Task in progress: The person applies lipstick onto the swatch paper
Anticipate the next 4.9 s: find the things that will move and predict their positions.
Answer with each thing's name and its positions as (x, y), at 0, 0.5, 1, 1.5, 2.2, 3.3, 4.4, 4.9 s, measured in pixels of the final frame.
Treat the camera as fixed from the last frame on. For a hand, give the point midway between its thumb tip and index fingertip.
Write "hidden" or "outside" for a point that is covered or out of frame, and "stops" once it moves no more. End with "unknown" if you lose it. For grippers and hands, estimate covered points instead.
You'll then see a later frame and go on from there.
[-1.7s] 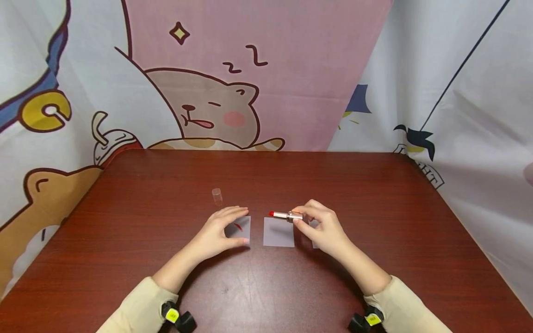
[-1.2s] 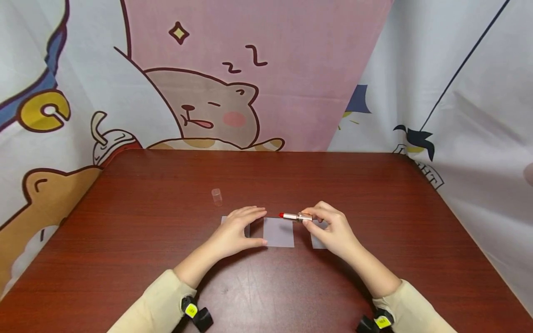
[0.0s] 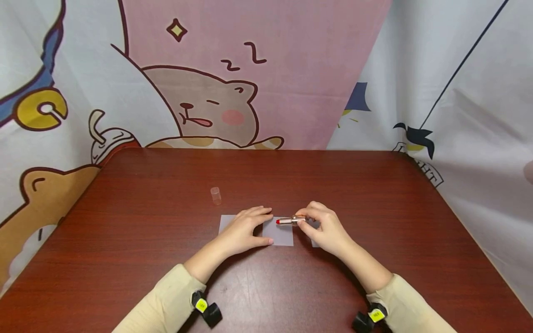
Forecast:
red lipstick in gold tube: (293, 220) (290, 220) (290, 223) (291, 227) (292, 228) (298, 220) (321, 219) (335, 221)
right hand: (303, 220) (299, 221) (299, 222) (301, 227) (302, 227) (308, 221) (332, 219) (346, 221)

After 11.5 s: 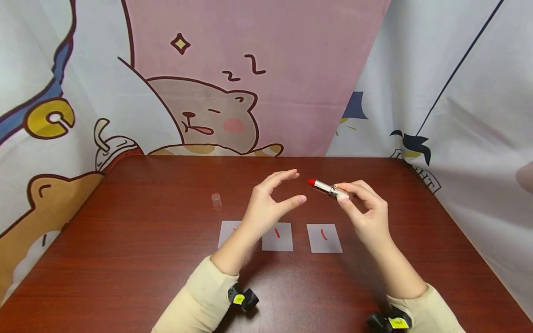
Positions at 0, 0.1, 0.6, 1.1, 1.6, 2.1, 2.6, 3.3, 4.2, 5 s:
red lipstick in gold tube: (330, 191) (327, 189) (314, 182) (304, 184) (300, 187) stops
right hand: (344, 192) (341, 190) (327, 183) (317, 186) (312, 190) (310, 192) (310, 195) (312, 189) (310, 192) (310, 194)

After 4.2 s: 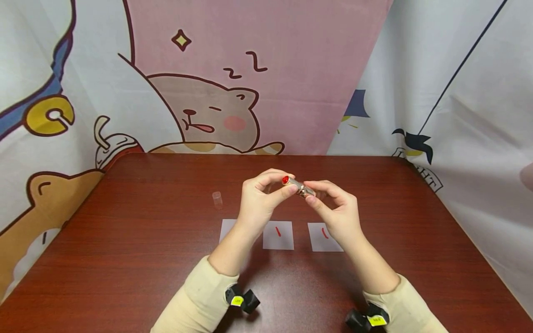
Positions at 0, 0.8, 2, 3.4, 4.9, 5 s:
left hand: (301, 183) (302, 183) (300, 181) (224, 172) (224, 197) (224, 196)

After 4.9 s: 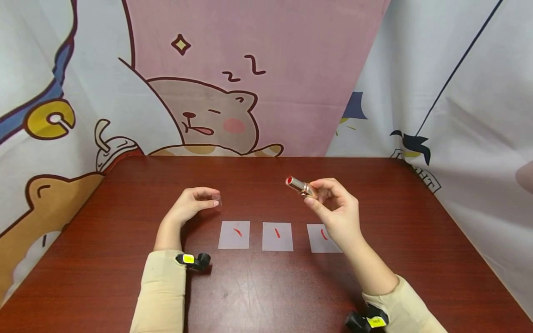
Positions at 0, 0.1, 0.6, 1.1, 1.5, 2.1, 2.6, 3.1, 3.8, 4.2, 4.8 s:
clear lipstick cap: (217, 199) (217, 199) (220, 184) (227, 169) (238, 166) (253, 169) (268, 175) (276, 179) (285, 184) (289, 186) (290, 186)
left hand: (223, 199) (224, 197) (224, 180) (227, 164) (235, 161) (248, 163) (265, 169) (274, 173) (283, 179) (288, 181) (291, 184)

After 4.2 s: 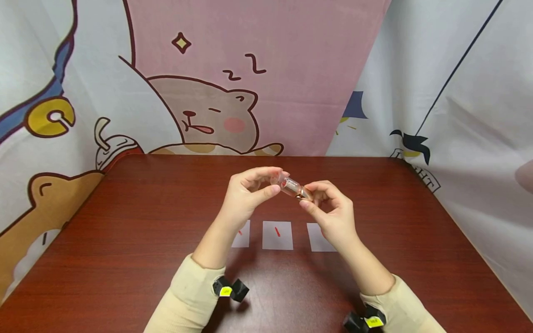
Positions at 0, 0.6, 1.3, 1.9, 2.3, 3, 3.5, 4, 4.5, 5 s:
red lipstick in gold tube: (299, 191) (300, 192) (299, 192) (310, 189) (323, 186) (336, 198) (336, 206) stops
clear lipstick cap: (289, 185) (290, 186) (291, 186) (309, 177) (324, 175) (339, 189) (339, 196) (340, 200) stops
left hand: (289, 180) (291, 183) (292, 181) (315, 175) (331, 175) (347, 188) (346, 194) (347, 198) (347, 198) (340, 196)
right hand: (309, 195) (310, 197) (310, 198) (320, 196) (329, 193) (342, 203) (343, 209) (342, 214) (343, 214) (349, 211)

